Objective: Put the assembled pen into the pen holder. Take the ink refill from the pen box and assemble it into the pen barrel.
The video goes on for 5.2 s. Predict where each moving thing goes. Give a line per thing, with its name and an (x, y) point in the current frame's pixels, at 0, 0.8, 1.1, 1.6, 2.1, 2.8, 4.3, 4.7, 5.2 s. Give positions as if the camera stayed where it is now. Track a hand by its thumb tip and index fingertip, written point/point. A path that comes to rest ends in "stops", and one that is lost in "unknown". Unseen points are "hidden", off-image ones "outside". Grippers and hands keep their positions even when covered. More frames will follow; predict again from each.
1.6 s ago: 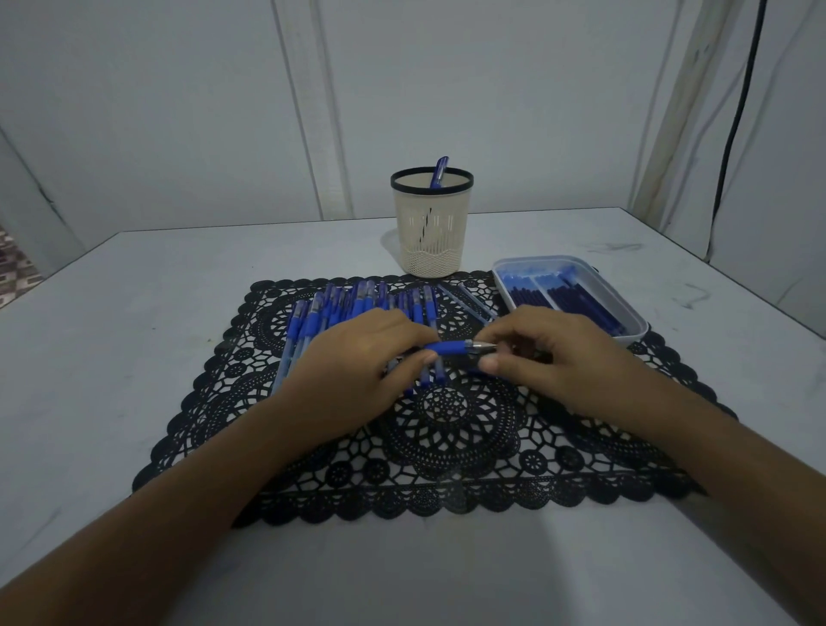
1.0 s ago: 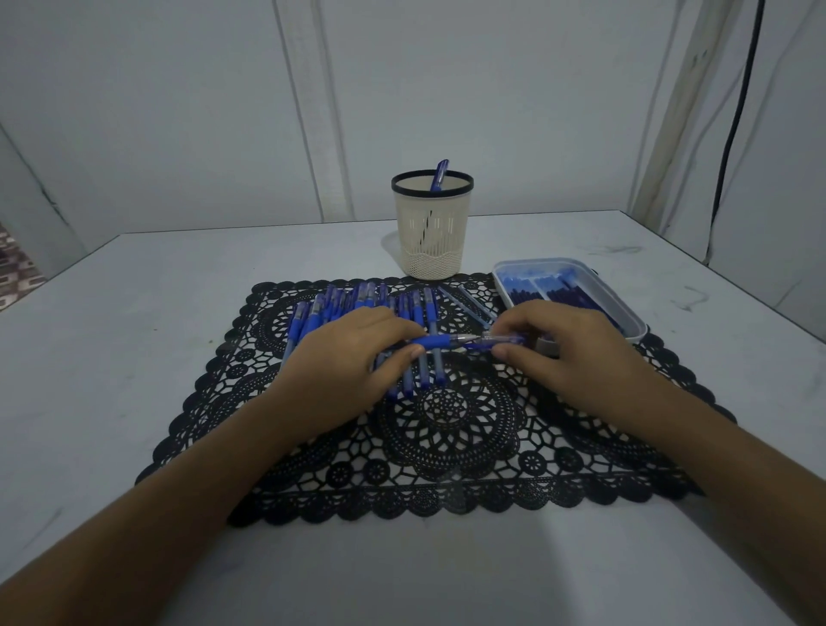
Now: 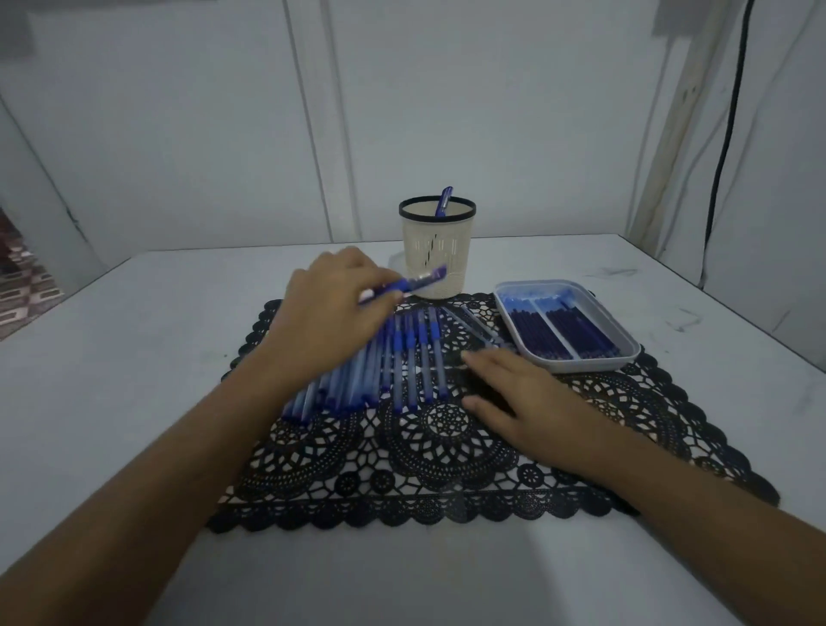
blue gel pen: (398, 287) (454, 205) stops
blue gel pen: (307, 356) (307, 356) (307, 356) (289, 376) (379, 343) (445, 386) (434, 381) stops
clear blue pen cap: hidden hidden (310, 328) (359, 332) (421, 338) hidden hidden hidden hidden
left hand: (402, 285)/(408, 272) (426, 193)/(424, 196) (343, 254)/(345, 259) (309, 347)/(287, 362) (401, 340)/(407, 330) (453, 392)/(451, 389) (434, 379)/(440, 378) (435, 374)/(442, 397) (433, 380)/(440, 379)
right hand: (457, 390)/(449, 337) (461, 386)/(443, 346) (460, 389)/(443, 350) (459, 393)/(440, 354) (463, 368)/(460, 308) (463, 391)/(457, 384) (469, 362)/(475, 387) (460, 376)/(470, 382) (473, 364)/(477, 392)

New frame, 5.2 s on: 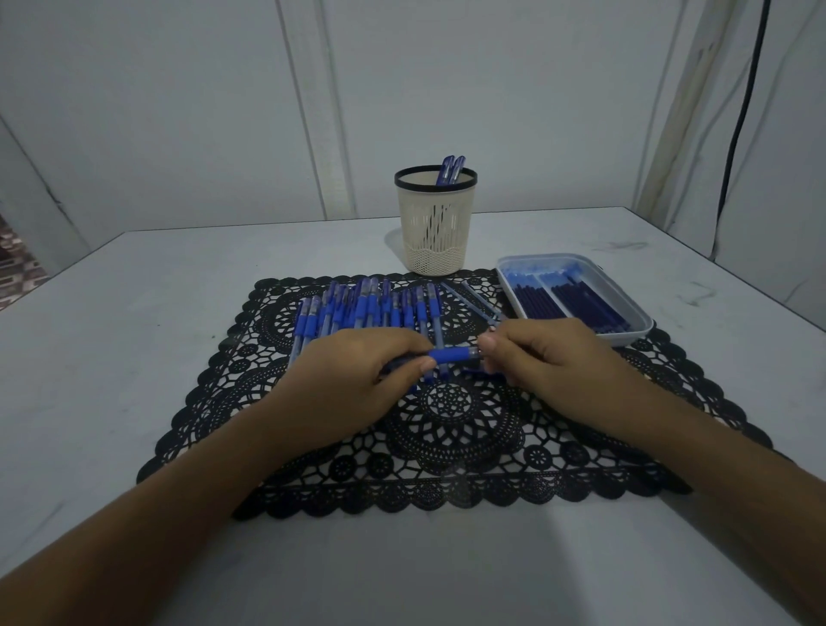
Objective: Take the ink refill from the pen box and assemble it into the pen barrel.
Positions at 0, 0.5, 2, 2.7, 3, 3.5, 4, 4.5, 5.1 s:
blue gel pen: (436, 356) (433, 355) (423, 345) (391, 327) (395, 329) (401, 334) (404, 336) (403, 335) (393, 318)
empty clear ink refill: hidden hidden (477, 335) (506, 283) (476, 302) (463, 304) stops
blue ink refill: hidden hidden hidden hidden hidden hidden hidden (558, 289) (495, 314)
left hand: (433, 358)/(441, 357) (431, 357)/(438, 356) (418, 348)/(424, 342) (393, 330)/(395, 325) (394, 334)/(399, 328) (401, 338)/(405, 331) (407, 342)/(409, 334) (406, 340)/(406, 334) (391, 324)/(394, 325)
right hand: (476, 340)/(480, 369) (469, 355)/(476, 352) (484, 320)/(470, 326) (545, 281)/(542, 279) (506, 338)/(502, 319) (558, 301)/(568, 310) (558, 309)/(567, 318) (570, 302)/(577, 316) (525, 319)/(504, 307)

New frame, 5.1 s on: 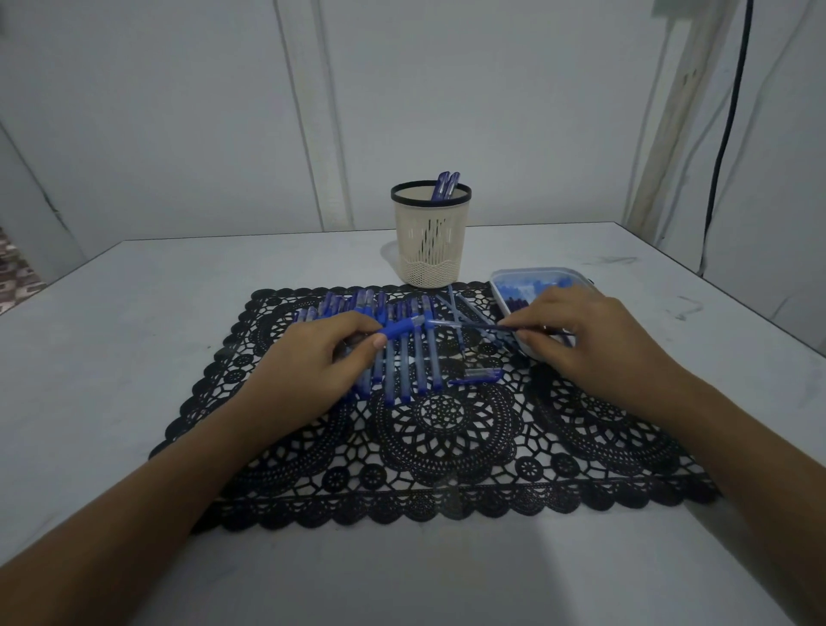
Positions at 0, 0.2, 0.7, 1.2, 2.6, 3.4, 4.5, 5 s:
blue gel pen: (387, 330) (386, 330) (388, 333) (411, 356) (413, 355) (425, 366) (428, 372) (412, 358)
silver pen tip: hidden hidden hidden hidden (472, 346) (474, 360) (478, 371) (463, 352)
blue ink refill: (488, 327) (488, 320) (488, 328) (473, 345) hidden hidden hidden hidden
left hand: (385, 336)/(388, 336) (383, 335)/(389, 336) (389, 337)/(392, 337) (411, 360)/(419, 354) (409, 357)/(420, 349) (423, 369)/(432, 365) (427, 374)/(436, 366) (413, 361)/(422, 351)
right hand: (517, 332)/(496, 320) (518, 326)/(498, 314) (514, 331)/(490, 320) (484, 339)/(465, 308) (481, 346)/(471, 337) (474, 349)/(474, 376) (471, 364)/(472, 375) (474, 381)/(462, 346)

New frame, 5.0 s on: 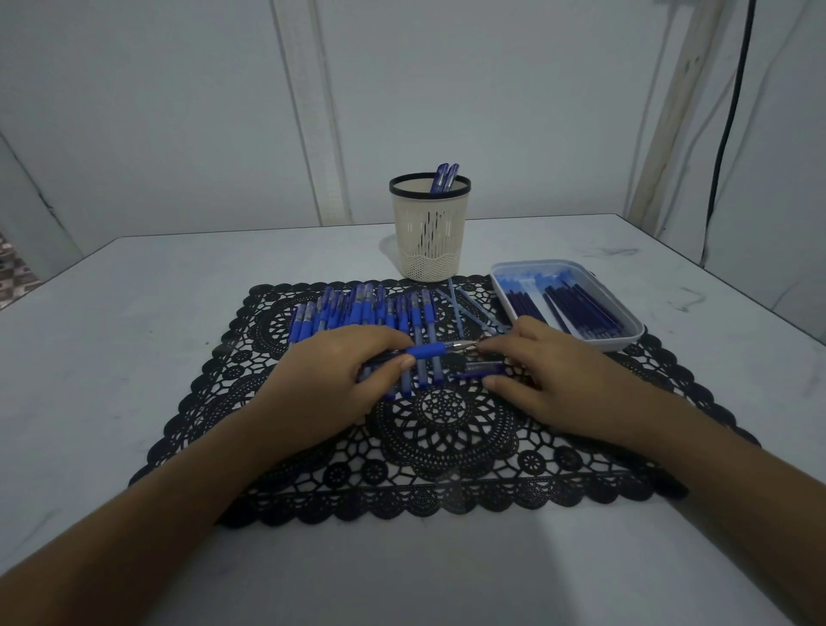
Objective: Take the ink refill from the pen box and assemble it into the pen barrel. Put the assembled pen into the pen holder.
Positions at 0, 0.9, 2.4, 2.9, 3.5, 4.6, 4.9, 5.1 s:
blue gel pen: (413, 352) (413, 350) (399, 88) (463, 181) stops
clear blue pen cap: (478, 369) (489, 344) (378, 22) (467, 175) stops
blue gel pen: (296, 332) (296, 332) (296, 332) (296, 332) (296, 332) (259, 372) (254, 308) (336, 323)
clear blue pen cap: hidden hidden hidden hidden (300, 314) (294, 322) (295, 284) (395, 298)
left hand: (414, 355)/(423, 345) (412, 355)/(421, 345) (402, 86)/(402, 86) (421, 165)/(427, 172) (294, 318)/(272, 332) (302, 353)/(277, 360) (269, 302)/(262, 300) (351, 308)/(364, 297)
right hand: (476, 375)/(463, 340) (490, 349)/(478, 341) (457, 368)/(441, 327) (458, 368)/(442, 325) (455, 372)/(440, 332) (457, 374)/(442, 334) (463, 373)/(445, 336) (469, 359)/(452, 338)

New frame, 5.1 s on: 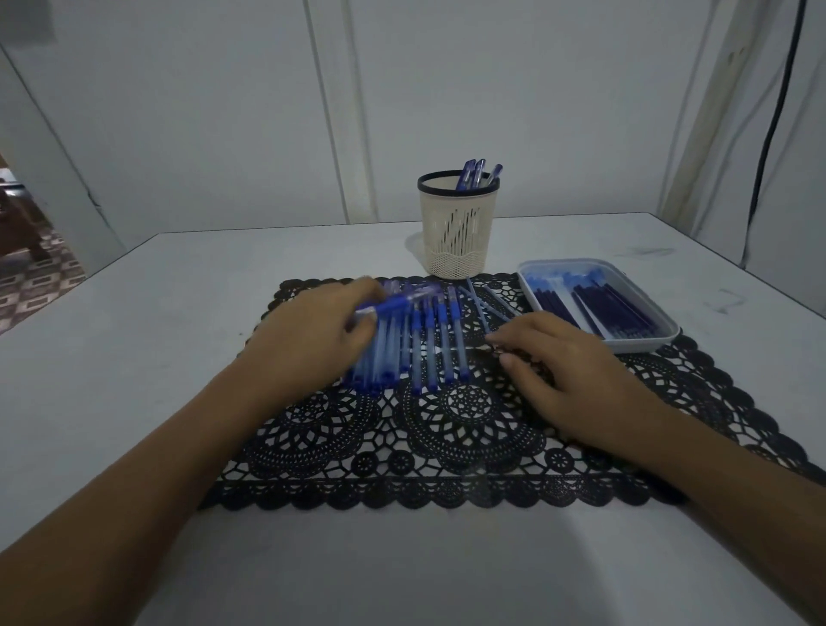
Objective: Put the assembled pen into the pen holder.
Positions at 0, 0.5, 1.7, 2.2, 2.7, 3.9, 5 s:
blue gel pen: (376, 310) (468, 370) (452, 345) (460, 355) (457, 354) (437, 332) (441, 335)
clear blue pen cap: (423, 293) hidden (531, 369) stops
silver pen tip: hidden hidden (502, 338) (517, 349) (515, 350) (529, 357) (519, 381)
left hand: (380, 302)/(392, 292) (471, 372)/(464, 376) (450, 349)/(448, 347) (454, 350)/(460, 366) (451, 353)/(456, 361) (431, 332)/(433, 341) (431, 338)/(438, 340)
right hand: (496, 355)/(479, 334) (490, 375)/(489, 368) (536, 310)/(511, 314) (510, 357)/(498, 360) (503, 365)/(504, 350) (520, 360)/(505, 350) (509, 389)/(506, 378)

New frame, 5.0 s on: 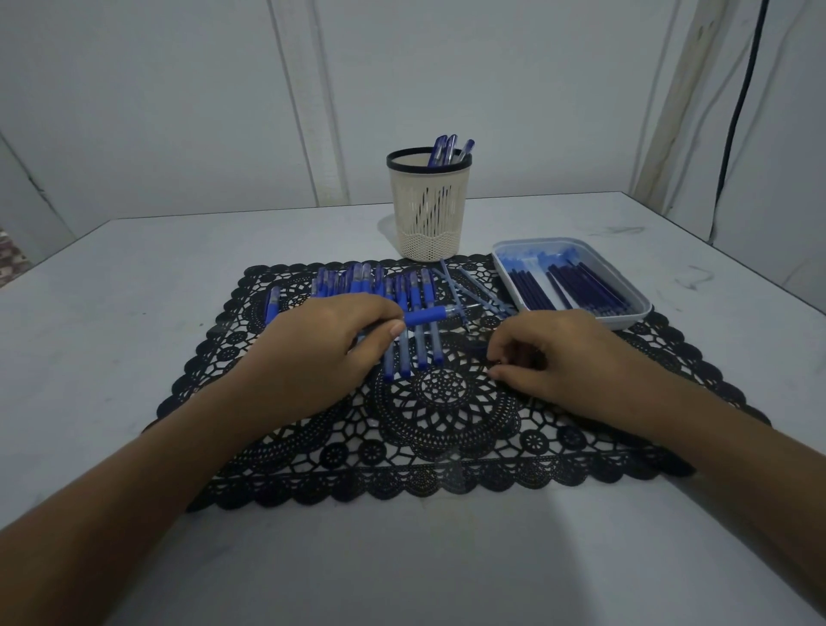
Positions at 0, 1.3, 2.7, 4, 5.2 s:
blue gel pen: (409, 318) (380, 301) (392, 309) (377, 294) (407, 321)
empty clear ink refill: (472, 306) (475, 272) (465, 294) stops
blue ink refill: hidden hidden (544, 281) (483, 291) (473, 309)
left hand: (400, 322)/(409, 324) (375, 306)/(379, 317) (385, 314)/(393, 319) (370, 298)/(379, 304) (399, 324)/(409, 327)
right hand: (484, 371)/(481, 361) (510, 277)/(502, 271) (552, 291)/(572, 290) (527, 299)/(504, 289) (510, 309)/(484, 303)

